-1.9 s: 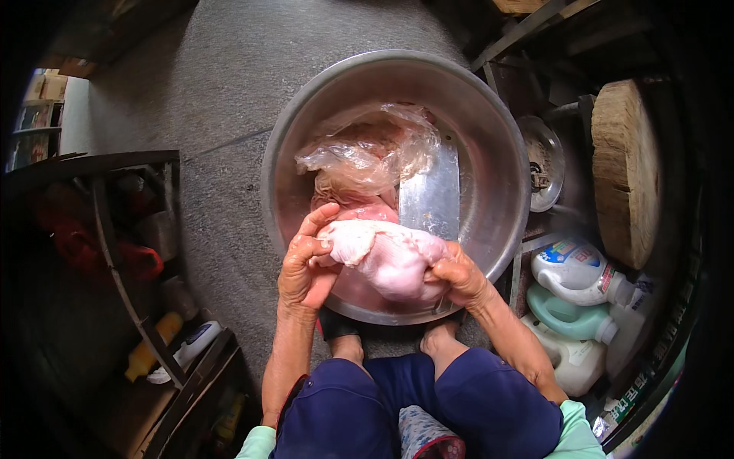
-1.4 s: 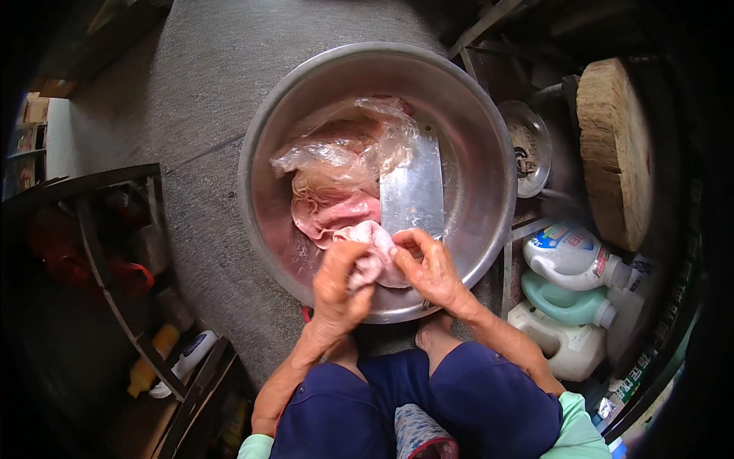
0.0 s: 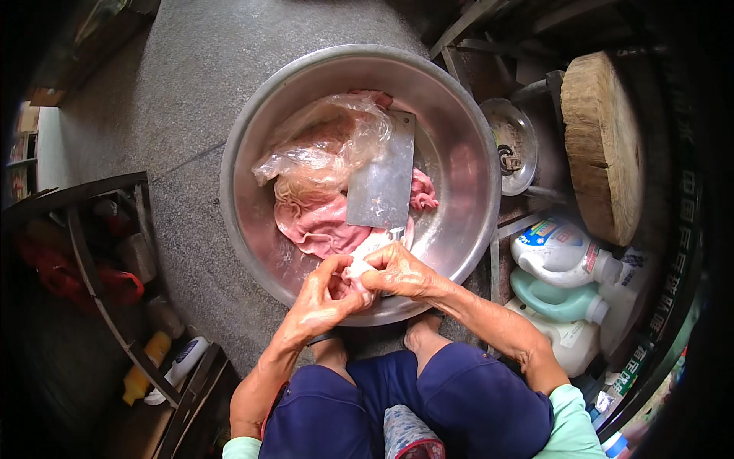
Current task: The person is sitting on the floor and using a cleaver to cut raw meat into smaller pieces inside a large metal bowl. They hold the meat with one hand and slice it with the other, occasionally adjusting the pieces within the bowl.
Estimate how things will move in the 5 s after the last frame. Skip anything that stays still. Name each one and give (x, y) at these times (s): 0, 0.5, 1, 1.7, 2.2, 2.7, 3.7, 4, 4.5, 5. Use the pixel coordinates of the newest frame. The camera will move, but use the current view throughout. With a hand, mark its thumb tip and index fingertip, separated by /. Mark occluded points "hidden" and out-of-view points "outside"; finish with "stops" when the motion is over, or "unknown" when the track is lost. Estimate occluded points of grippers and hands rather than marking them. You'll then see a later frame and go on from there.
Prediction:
pale pink pig stomach: (361, 266) (340, 289) (323, 285) (337, 268) (337, 270) (340, 266) (327, 288) (325, 250) (327, 208) (308, 196)
left hand: (363, 297)/(358, 264) (325, 287)/(331, 257) (303, 303)/(299, 259) (328, 307)/(329, 304) (314, 286)/(329, 267) (319, 271)/(325, 243) (298, 266)/(317, 244) (275, 232)/(300, 215) (303, 196)/(316, 183) (294, 218)/(311, 198)
right hand: (362, 281)/(360, 290) (352, 303)/(359, 318) (342, 265)/(312, 277) (349, 251)/(346, 229) (354, 264)/(329, 259) (367, 283)/(322, 256) (351, 273)/(311, 225) (351, 255)/(318, 228) (334, 193)/(318, 189) (338, 156)/(338, 154)

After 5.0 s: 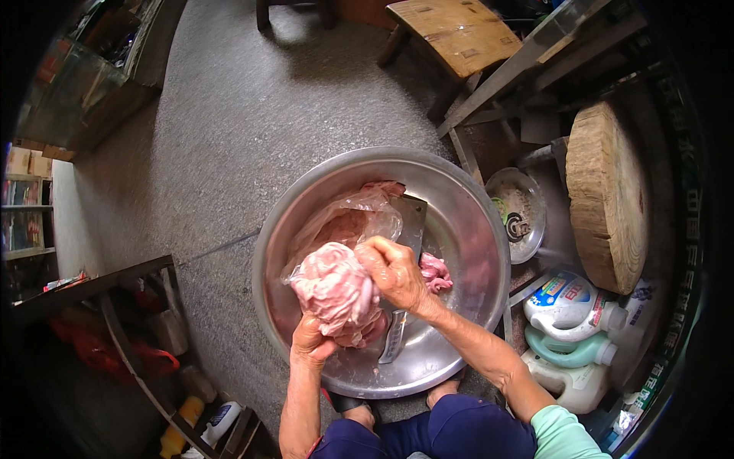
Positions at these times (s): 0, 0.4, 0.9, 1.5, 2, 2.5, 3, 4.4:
pale pink pig stomach: (335, 291) (327, 289) (345, 288) (343, 288) (323, 310) (348, 335) (352, 330) (358, 334)
clear plastic bag: (345, 221) (345, 221) (345, 221) (345, 221) (344, 233) (352, 262) (357, 253) (357, 253)
left hand: (324, 311)/(337, 286) (327, 325)/(330, 288) (346, 319)/(345, 294) (342, 318)/(343, 298) (326, 345)/(322, 315) (343, 367)/(340, 342) (342, 362)/(347, 329) (343, 332)/(355, 312)
right hand: (360, 258)/(360, 252) (365, 291)/(360, 279) (391, 317)/(408, 288) (391, 280)/(385, 264) (354, 291)/(342, 276) (398, 328)/(383, 319) (404, 342)/(369, 298) (365, 344)/(364, 314)

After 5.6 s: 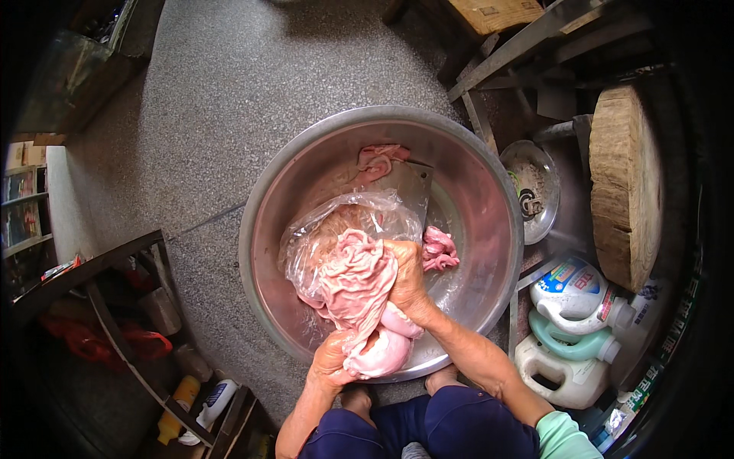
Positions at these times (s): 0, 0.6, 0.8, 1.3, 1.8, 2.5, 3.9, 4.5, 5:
pale pink pig stomach: (364, 301) (352, 302) (352, 305) (343, 304) (319, 331) (303, 330) (339, 301) (330, 308) (329, 304)
steel cleaver: (412, 195) (412, 195) (412, 195) (412, 195) (412, 195) (412, 195) (412, 195) (404, 208) (443, 224)
left hand: (351, 333)/(367, 326) (329, 324)/(335, 286) (335, 323)/(338, 290) (303, 322)/(327, 303) (280, 366)/(299, 326) (261, 396)/(285, 352) (332, 338)/(333, 297) (331, 340)/(327, 300) (331, 343)/(322, 298)
right hand: (360, 262)/(371, 263) (383, 295)/(366, 286) (361, 312)/(365, 304) (378, 280)/(383, 279) (365, 282)/(381, 279) (365, 268)/(368, 254) (346, 389)/(336, 380) (380, 284)/(406, 267) (477, 284)/(476, 289)

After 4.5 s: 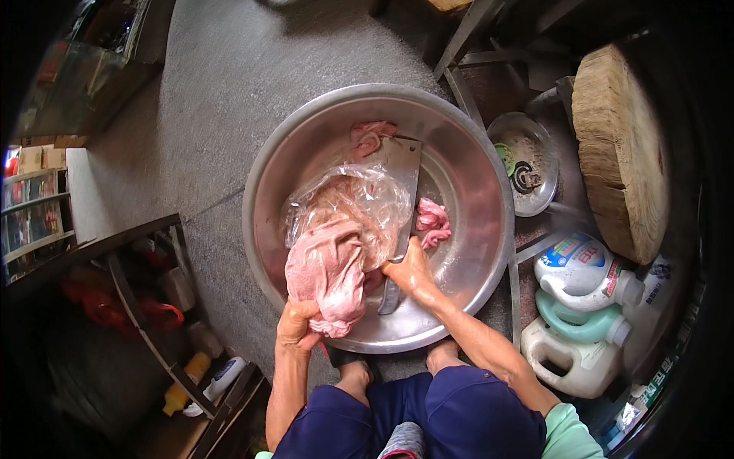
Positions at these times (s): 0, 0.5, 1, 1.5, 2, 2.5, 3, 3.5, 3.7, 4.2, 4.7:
pale pink pig stomach: (326, 275) (324, 271) (324, 302) (322, 301) (305, 305) (313, 273) (319, 288) (318, 296) (322, 285) (316, 286) (332, 263)
steel cleaver: (399, 184) (427, 190) (362, 264) (364, 253) (363, 256) (395, 219) (380, 237) (373, 254) (398, 230) (389, 242) (388, 214)
left hand: (324, 304)/(325, 269) (324, 306)/(320, 267) (315, 313)/(320, 275) (311, 319)/(305, 273) (266, 300)/(277, 272) (287, 295)/(291, 255) (293, 304)/(301, 266) (300, 309)/(309, 274) (292, 313)/(302, 271) (281, 321)/(294, 284) (325, 306)/(334, 290)
right hand: (379, 258)/(406, 242) (465, 249)/(466, 256) (432, 292)/(446, 287) (428, 285)/(431, 279) (430, 287)/(429, 289) (443, 264)/(443, 258) (436, 272)/(442, 261) (441, 290)/(445, 278) (446, 273)/(454, 264) (429, 285)/(435, 279) (450, 260)/(456, 254)

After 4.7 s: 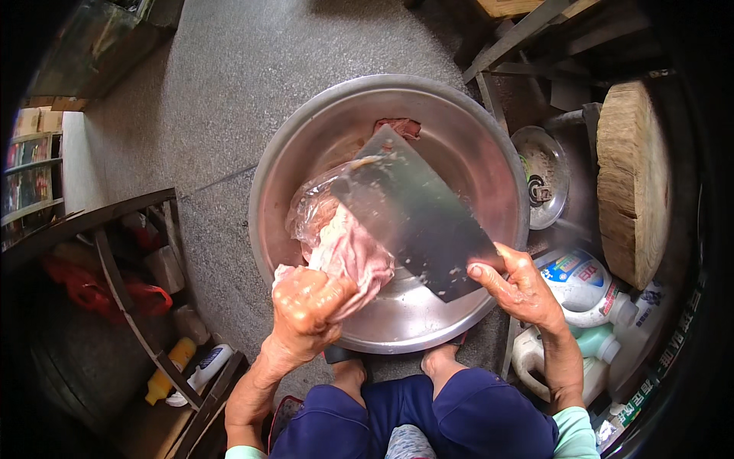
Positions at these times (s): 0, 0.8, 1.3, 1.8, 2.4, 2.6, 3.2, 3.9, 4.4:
pale pink pig stomach: (347, 259) (318, 288) (314, 276) (319, 262) (324, 266) (331, 258) (331, 249) (335, 245) (344, 251)
steel cleaver: (413, 213) (363, 266) (380, 230) (399, 218) (385, 227) (406, 209) (381, 236) (401, 212) (408, 223)
left hand: (336, 305)/(349, 289) (325, 309)/(322, 303) (283, 276)/(277, 280) (273, 288)/(262, 295) (293, 306)/(288, 308) (307, 298)/(306, 280) (346, 274)/(345, 272) (338, 279)/(327, 284) (353, 281)/(327, 287)
right hand: (471, 267)/(474, 261) (431, 292)/(452, 283) (440, 282)/(442, 269) (445, 258)/(462, 253) (436, 264)/(453, 257) (454, 254)/(471, 250) (437, 270)/(455, 260) (451, 253)/(470, 248) (462, 270)/(483, 265)

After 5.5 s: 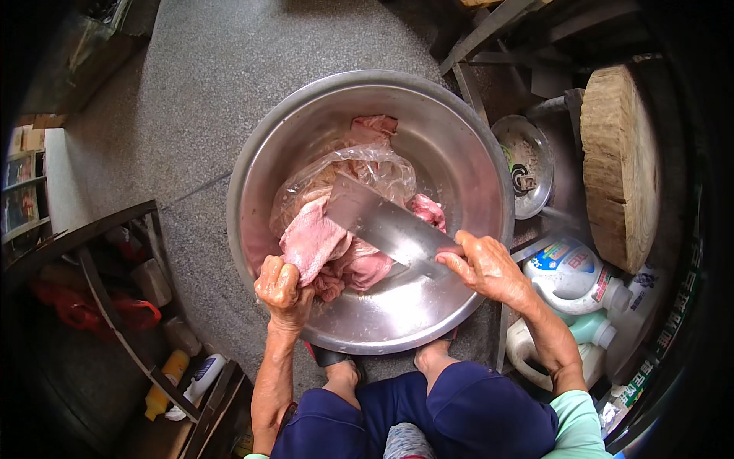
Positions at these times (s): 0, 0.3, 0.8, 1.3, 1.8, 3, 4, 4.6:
pale pink pig stomach: (314, 244) (317, 244) (322, 234) (312, 256) (322, 248) (317, 268) (335, 256) (333, 266)
steel cleaver: (388, 225) (406, 208) (414, 199) (378, 218) (406, 217) (364, 247) (399, 220) (388, 226)
left hand: (305, 281)/(293, 283) (292, 289)/(286, 287) (323, 235)/(319, 219) (291, 256)/(289, 227) (310, 264)/(306, 224) (306, 260)/(311, 244) (318, 269)/(328, 243) (310, 280)/(322, 250)
right hand: (440, 260)/(463, 256) (453, 248)/(475, 245) (462, 244)/(482, 245) (432, 280)/(446, 278) (449, 265)/(468, 265) (419, 287)/(439, 279) (449, 271)/(472, 269) (435, 267)/(456, 261)

